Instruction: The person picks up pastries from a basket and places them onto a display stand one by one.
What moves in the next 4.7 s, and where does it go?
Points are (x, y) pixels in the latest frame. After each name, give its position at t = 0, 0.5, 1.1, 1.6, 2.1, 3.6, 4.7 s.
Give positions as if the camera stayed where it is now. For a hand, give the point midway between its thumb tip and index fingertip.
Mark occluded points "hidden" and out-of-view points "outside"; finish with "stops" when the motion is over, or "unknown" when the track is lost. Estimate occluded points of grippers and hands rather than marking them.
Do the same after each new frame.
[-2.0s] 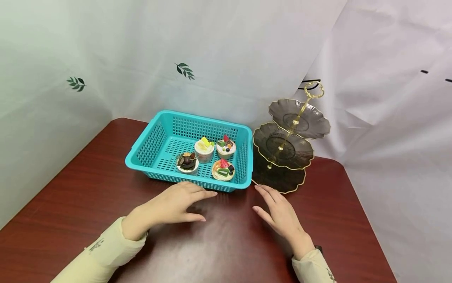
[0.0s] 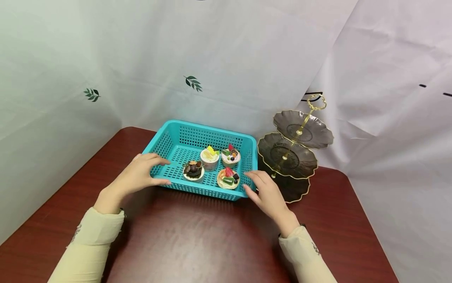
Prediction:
white cream fruit tart with pretzel: (228, 179) (228, 179) (228, 179) (228, 179) (227, 177) (229, 169) (242, 158)
left hand: (165, 175) (161, 176) (160, 170) (153, 164) stops
right hand: (241, 182) (237, 174) (226, 178) (223, 179) (225, 181) (226, 175) (244, 165)

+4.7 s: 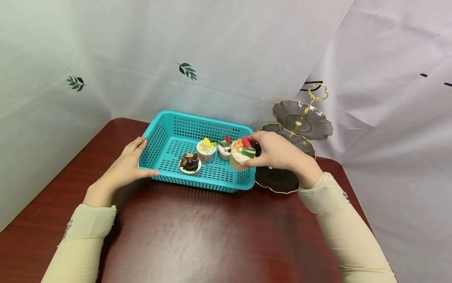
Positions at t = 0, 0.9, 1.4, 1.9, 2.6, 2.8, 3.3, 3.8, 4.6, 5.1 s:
white cream fruit tart with pretzel: (243, 153) (275, 123) (297, 111) (301, 115) stops
right hand: (244, 159) (274, 123) (297, 113) (301, 117) (298, 117) (297, 116) (299, 115) (299, 115) (315, 102) (291, 113)

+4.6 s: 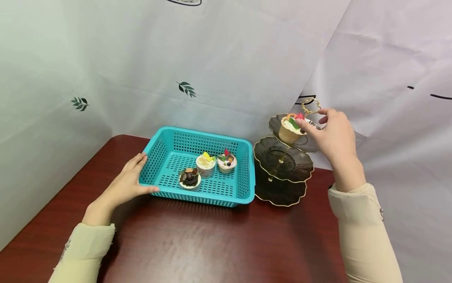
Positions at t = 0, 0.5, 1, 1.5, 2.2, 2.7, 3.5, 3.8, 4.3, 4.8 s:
right hand: (308, 114) (285, 125) (236, 152) (226, 157) (222, 157) (222, 162) (222, 170) stops

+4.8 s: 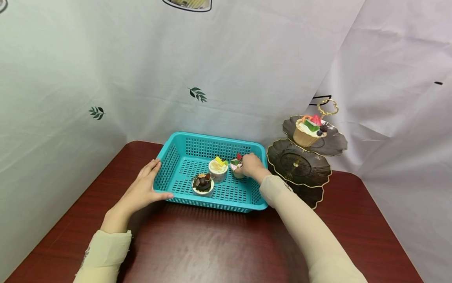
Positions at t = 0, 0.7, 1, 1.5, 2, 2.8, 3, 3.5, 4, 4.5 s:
pink cream fruit tart: (237, 166) (236, 161) (237, 160) (238, 158) (237, 159) (250, 169) (253, 171) (266, 170) (286, 167) (313, 160)
right hand: (235, 172) (234, 163) (234, 161) (235, 158) (235, 158) (246, 169) (250, 172) (265, 171) (285, 167) (314, 160)

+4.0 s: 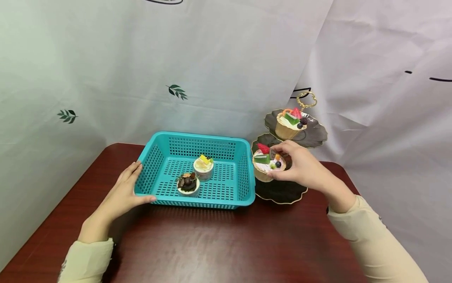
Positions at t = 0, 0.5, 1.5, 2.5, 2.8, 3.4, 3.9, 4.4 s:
pink cream fruit tart: (268, 163) (294, 155) (330, 127) (314, 117) stops
right hand: (268, 162) (296, 154) (335, 127) (316, 116) (313, 116) (313, 115) (317, 116) (324, 113)

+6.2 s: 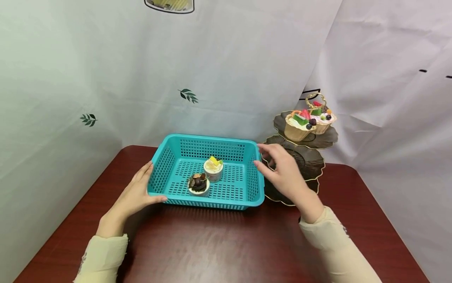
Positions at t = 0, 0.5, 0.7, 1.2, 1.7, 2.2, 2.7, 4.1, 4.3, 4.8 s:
right hand: (254, 154) (225, 169) (217, 174) (208, 178) (200, 180) (201, 187) (198, 186) (192, 187) stops

